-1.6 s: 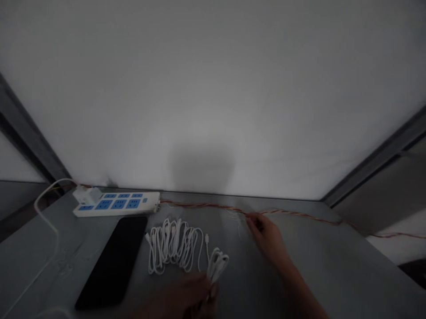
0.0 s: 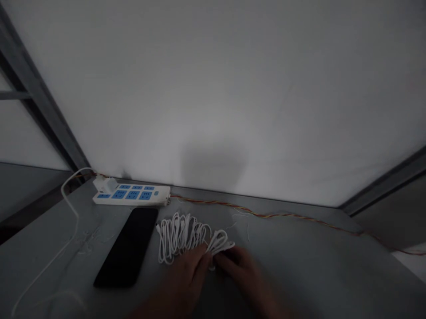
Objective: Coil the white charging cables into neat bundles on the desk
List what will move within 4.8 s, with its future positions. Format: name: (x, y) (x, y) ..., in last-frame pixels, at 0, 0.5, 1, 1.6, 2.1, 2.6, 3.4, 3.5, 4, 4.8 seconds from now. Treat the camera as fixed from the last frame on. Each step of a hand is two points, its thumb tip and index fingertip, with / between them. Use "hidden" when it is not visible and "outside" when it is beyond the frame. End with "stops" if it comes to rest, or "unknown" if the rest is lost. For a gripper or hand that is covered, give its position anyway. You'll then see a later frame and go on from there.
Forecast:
white charging cable: (217, 245) (221, 249) (220, 248) (226, 270) (229, 267) (211, 276) (285, 238) (288, 242) stops
white charging cable: (200, 233) (200, 233) (200, 233) (200, 233) (200, 233) (200, 233) (200, 233) (200, 233) (214, 239) (225, 252)
left hand: (207, 256)/(212, 246) (203, 263)/(218, 243) (207, 264)/(216, 242) (203, 279)/(221, 253) (216, 263)/(219, 263) (215, 251)/(211, 253) (197, 243)/(203, 237) (197, 245)/(201, 236) (203, 258)/(210, 253) (196, 259)/(203, 264)
right hand: (211, 252)/(209, 259) (211, 253)/(209, 264) (209, 259)/(206, 269) (227, 262)/(222, 272) (220, 268)/(219, 286) (216, 268)/(212, 277) (286, 227)/(292, 242) (288, 224)/(294, 235) (218, 254)/(215, 236) (234, 234)/(235, 246)

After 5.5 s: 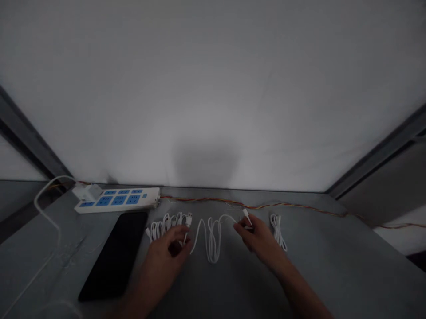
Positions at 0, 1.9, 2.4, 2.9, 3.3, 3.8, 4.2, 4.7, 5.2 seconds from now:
white charging cable: (213, 238) (216, 285) (217, 269) (199, 284) (209, 260) (205, 264) (204, 262) (213, 258) (213, 260)
left hand: (191, 239)/(191, 231) (214, 296)/(217, 258) (205, 280)/(201, 278) (194, 243)/(187, 244) (197, 244)/(190, 250) (200, 244)/(191, 250) (197, 241)/(192, 251) (191, 239)/(188, 246) (187, 237)/(187, 245)
right hand: (234, 221)/(243, 227) (223, 292)/(213, 272) (236, 266)/(236, 271) (225, 307)/(231, 305) (221, 235)/(224, 243) (209, 275)/(208, 261) (200, 291)/(205, 285) (223, 236)/(226, 245) (226, 237)/(231, 247)

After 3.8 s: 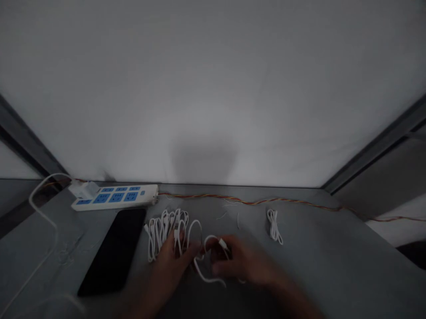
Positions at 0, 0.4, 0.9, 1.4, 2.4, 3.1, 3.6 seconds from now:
white charging cable: (202, 257) (201, 255) (209, 252) (210, 254) (208, 247) stops
left hand: (198, 239)/(189, 245) (195, 236)/(190, 246) (189, 234)/(186, 241) (185, 233)/(186, 240) (192, 241)/(198, 239) stops
right hand: (207, 268)/(206, 256) (198, 284)/(203, 279) (220, 232)/(223, 240) (224, 232)/(229, 242) (226, 238)/(221, 237) stops

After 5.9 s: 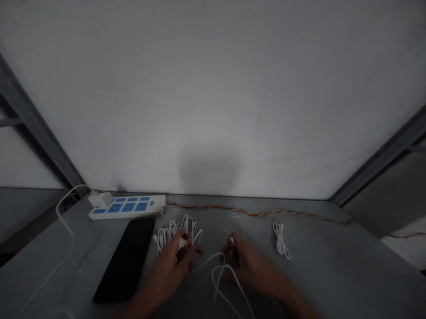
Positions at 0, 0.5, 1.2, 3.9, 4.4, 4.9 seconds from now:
white charging cable: (216, 268) (213, 262) (211, 241) (196, 271) (205, 246) (200, 256)
right hand: (224, 274)/(225, 255) (246, 221)/(239, 229) (248, 223)/(246, 221) (223, 292)/(218, 298) (229, 229)/(222, 230) (207, 257)/(198, 259)

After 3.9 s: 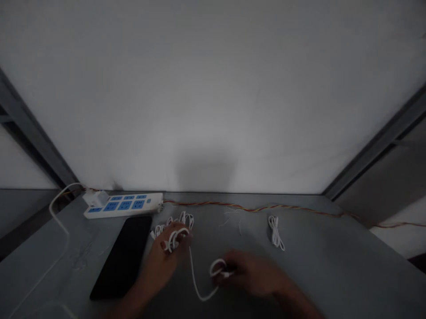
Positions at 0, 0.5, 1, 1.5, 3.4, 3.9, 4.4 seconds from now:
white charging cable: (193, 264) (202, 240) (197, 250) (201, 252) (219, 284) (212, 285) (214, 279)
left hand: (190, 231)/(191, 238) (191, 236)/(199, 251) (207, 251)/(198, 232) (204, 251)/(207, 240) (221, 290)/(221, 301) (219, 274)/(216, 295) (216, 273)/(215, 294)
right hand: (220, 283)/(215, 289) (226, 222)/(219, 224) (205, 250)/(195, 253) (203, 253)/(194, 245) (213, 267)/(208, 274) (210, 262)/(211, 272) (215, 262)/(213, 269)

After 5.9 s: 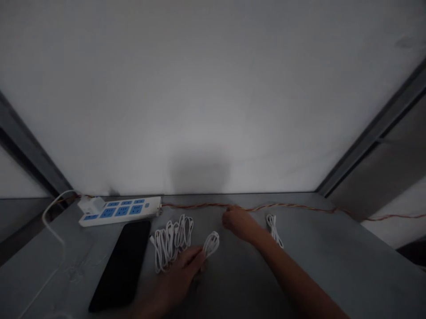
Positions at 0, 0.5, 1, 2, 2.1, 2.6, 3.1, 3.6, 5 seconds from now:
white charging cable: (209, 247) (211, 244) (215, 250) (210, 242) (211, 242) (211, 241) (211, 236) (213, 239) (215, 255)
left hand: (210, 249)/(209, 263) (203, 248)/(205, 240) (209, 251)/(211, 241) (199, 253)/(208, 239) (200, 255)/(208, 238) (194, 259)/(204, 240) (201, 253)/(207, 235) (197, 258)/(207, 236) (209, 259)/(214, 258)
right hand: (227, 221)/(224, 225) (211, 236)/(207, 242) (209, 244)/(205, 254) (202, 249)/(199, 256) (203, 249)/(198, 255) (203, 247)/(204, 263) (205, 244)/(202, 262) (206, 253)/(202, 260) (213, 260)/(211, 270)

